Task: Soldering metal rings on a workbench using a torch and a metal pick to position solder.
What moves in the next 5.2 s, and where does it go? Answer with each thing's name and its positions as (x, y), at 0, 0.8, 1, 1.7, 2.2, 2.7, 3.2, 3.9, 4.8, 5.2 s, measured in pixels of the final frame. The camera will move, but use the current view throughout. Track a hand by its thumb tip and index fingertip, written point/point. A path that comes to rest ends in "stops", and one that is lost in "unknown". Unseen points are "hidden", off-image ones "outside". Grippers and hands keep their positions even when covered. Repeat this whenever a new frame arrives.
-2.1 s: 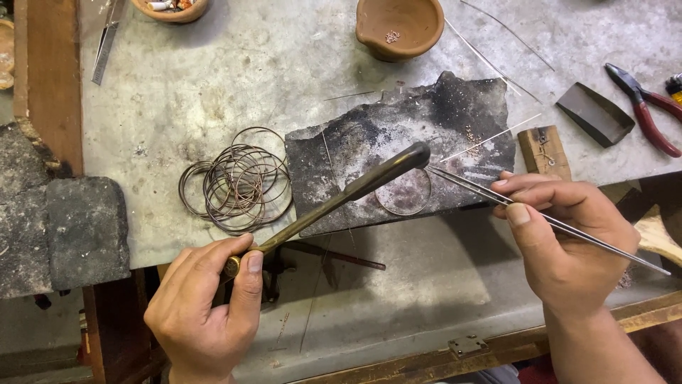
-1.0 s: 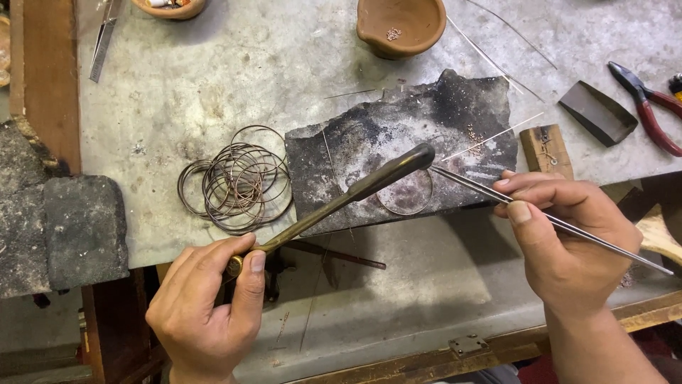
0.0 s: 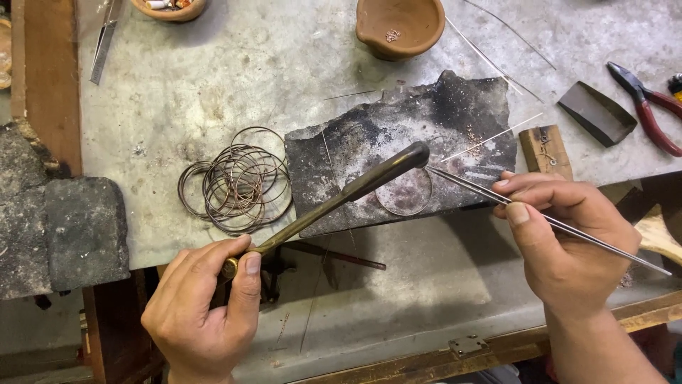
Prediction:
brass gas torch: (331, 203) (310, 194) (307, 193) (320, 216) (320, 214) (320, 215) (287, 192) (312, 212) (301, 205) (279, 195)
long steel tweezers: (549, 221) (551, 239) (582, 230) (588, 227) (579, 229) (578, 231) outside (587, 214) (620, 215) outside
thin metal ring: (403, 189) (403, 189) (420, 185) (461, 196) (452, 206) (457, 208) (540, 77) (454, 199) (485, 203) (542, 68)
left hand: (251, 252)/(246, 244) (231, 251)/(226, 243) (227, 254)/(223, 242) (232, 267)/(226, 252) (226, 267)/(221, 252) (222, 269)/(220, 254) (209, 262)/(204, 243) (222, 269)/(220, 253) (209, 270)/(208, 253) (202, 263)/(200, 248)
right hand: (512, 201)/(519, 202) (517, 210)/(518, 203) (556, 202)/(551, 198) (588, 213)/(572, 211) (586, 222)/(570, 217) (583, 223)/(570, 218) (662, 93)/(653, 101) (587, 204)/(572, 200) (625, 213)/(607, 205) (680, 60)/(673, 70)

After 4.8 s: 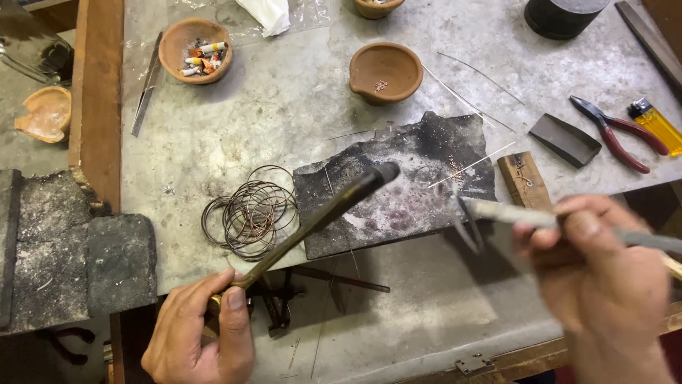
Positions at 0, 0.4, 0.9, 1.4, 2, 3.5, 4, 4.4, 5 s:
brass gas torch: (307, 229) (289, 222) (244, 196) (213, 186) (171, 192) (232, 197) (279, 201) (279, 195) (278, 194)
long steel tweezers: (575, 225) (637, 118) (521, 261) outside outside (511, 198) (565, 214) (552, 267) (526, 264)
thin metal ring: (467, 222) (508, 105) stops
left hand: (231, 286)/(230, 273) (224, 281)/(222, 269) (196, 277)/(197, 267) (184, 281)/(183, 271) (144, 295)/(150, 278) (183, 281)/(186, 275) (212, 279)/(215, 269) (219, 271)/(217, 264) (218, 269)/(217, 262)
right hand: (579, 223)/(564, 217) (616, 96)/(614, 103) (469, 261)/(476, 233) outside outside/(382, 375) (461, 209)/(459, 207) (539, 207)/(541, 192) (527, 255)/(541, 242) (502, 257)/(509, 239)

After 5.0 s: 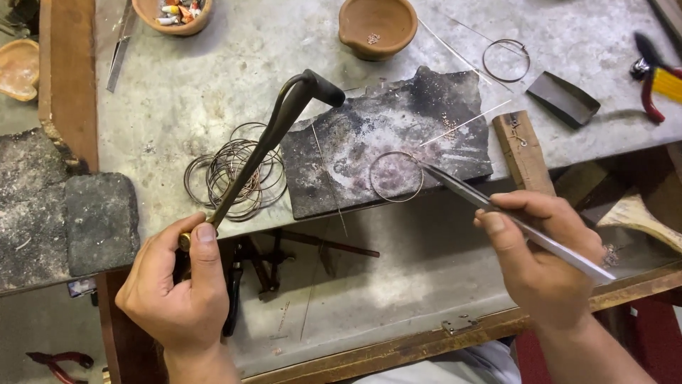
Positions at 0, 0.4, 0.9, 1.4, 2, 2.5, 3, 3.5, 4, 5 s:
brass gas torch: (262, 149) (260, 150) (243, 144) (244, 147) (259, 151) (318, 186) (323, 192) (331, 197) (323, 190) (331, 191)
long steel tweezers: (515, 221) (560, 190) (532, 265) (525, 224) (508, 204) (515, 217) (525, 257) (548, 243) (530, 253) (526, 258)
thin silver solder wire: (466, 123) (466, 123) (466, 123) (466, 123) (466, 123) (455, 127) (463, 171) (476, 145) (470, 154) (472, 168)
left hand: (200, 224)/(200, 219) (197, 226)/(196, 219) (189, 228)/(187, 221) (189, 228)/(193, 221) (197, 226)/(196, 219) (244, 230)/(241, 224) (250, 231)/(247, 225) (256, 233)/(252, 227) (250, 230)/(243, 224) (257, 229)/(251, 223)
right hand: (491, 215)/(499, 197) (534, 179)/(535, 169) (527, 264)/(530, 251) (513, 216)/(516, 201) (503, 196)/(502, 185) (504, 212)/(513, 198) (515, 249)/(521, 243) (531, 231)/(543, 227) (518, 244)/(530, 240) (514, 243)/(526, 245)

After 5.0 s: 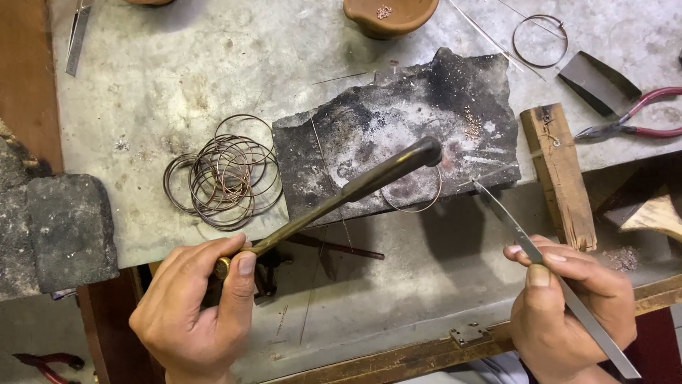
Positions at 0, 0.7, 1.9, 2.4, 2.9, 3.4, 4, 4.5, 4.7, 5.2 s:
brass gas torch: (334, 202) (330, 196) (335, 198) (331, 196) (332, 199) (336, 200) (311, 187) (298, 185) stops
long steel tweezers: (554, 277) (560, 233) (553, 234) (551, 236) (543, 237) (544, 237) (551, 246) (549, 235) (545, 214) (546, 198)
thin silver solder wire: (496, 172) (521, 129) (531, 129) (529, 130) (521, 132) (516, 133) (530, 140) (510, 148) stops
left hand: (246, 250)/(240, 241) (247, 248)/(242, 239) (250, 246)/(246, 238) (249, 246)/(243, 237) (248, 247)/(243, 238) (252, 248)/(246, 239) (222, 250)/(217, 238) (216, 248)/(212, 234) stops
right hand: (540, 260)/(555, 262) (543, 219)/(555, 217) (536, 222)/(551, 220) (533, 223)/(549, 223) (526, 226)/(542, 224) (526, 224)/(541, 222) (538, 234)/(549, 229) (526, 217)/(548, 211) (515, 188)/(531, 185) (516, 176)/(530, 171)

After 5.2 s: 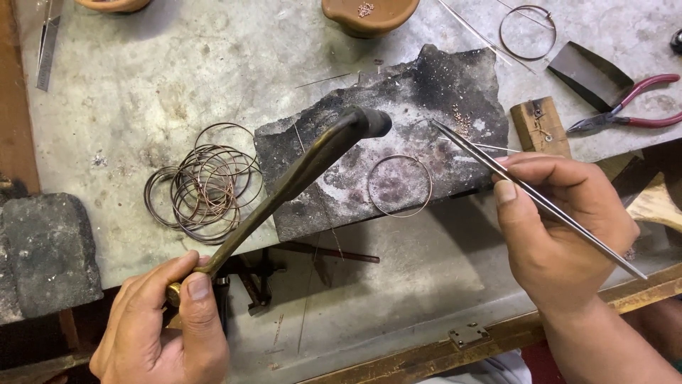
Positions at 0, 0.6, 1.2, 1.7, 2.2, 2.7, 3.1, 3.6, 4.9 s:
brass gas torch: (278, 196) (279, 196) (311, 211) (311, 207) (311, 210) (306, 229) (303, 217) (307, 215) (314, 220)
long steel tweezers: (538, 199) (536, 202) (546, 234) (553, 209) (555, 224) (558, 238) (552, 216) (546, 213) (544, 207)
thin metal ring: (400, 186) (400, 186) (401, 188) (423, 180) (412, 199) (408, 202) (398, 192) stops
left hand: (193, 269)/(189, 254) (193, 272)/(187, 255) (219, 268)/(214, 258) (217, 269)/(212, 256) (227, 266)/(219, 254) (223, 270)/(218, 261) (216, 269)/(212, 254) (221, 267)/(216, 252) (221, 268)/(222, 252)
right hand: (507, 177)/(521, 172) (506, 179)/(521, 175) (513, 218)/(527, 215) (537, 205)/(552, 200) (530, 213)/(543, 207) (511, 221)/(520, 221) (528, 211)/(537, 205) (513, 204)/(527, 198) (523, 205)/(534, 196)

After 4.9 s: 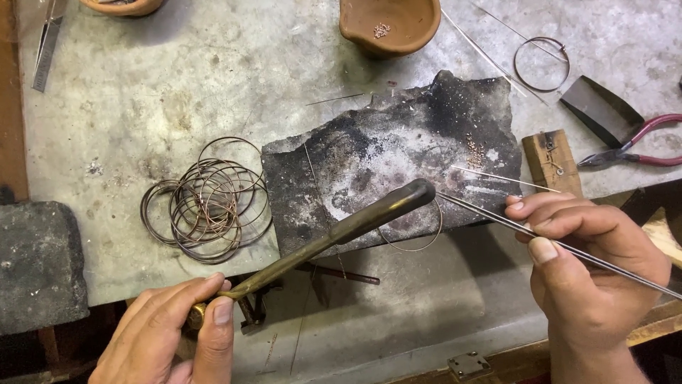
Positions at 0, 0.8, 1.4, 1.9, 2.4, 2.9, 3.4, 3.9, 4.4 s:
brass gas torch: (320, 244) (317, 246) (326, 244) (327, 245) (308, 241) (296, 235) (266, 218) stops
long steel tweezers: (558, 244) (556, 244) (557, 246) (559, 246) (551, 242) (549, 242) (576, 250) (602, 279) (611, 280)
thin metal ring: (409, 221) (410, 221) (411, 220) (411, 219) (410, 219) (409, 219) (433, 235) (453, 296) (487, 315)
left hand: (221, 294)/(222, 275) (219, 296)/(220, 273) (231, 294)/(226, 275) (229, 295)/(224, 276) (211, 298)/(209, 276) (199, 298)/(200, 276) (174, 298)/(173, 276) stops
right hand: (536, 241)/(548, 232) (532, 240)/(542, 231) (530, 243)/(542, 233) (532, 240)/(542, 233) (531, 240)/(544, 233) (535, 244)/(549, 234) (570, 257)/(576, 242) (614, 297)/(613, 280) (627, 292)/(619, 276)

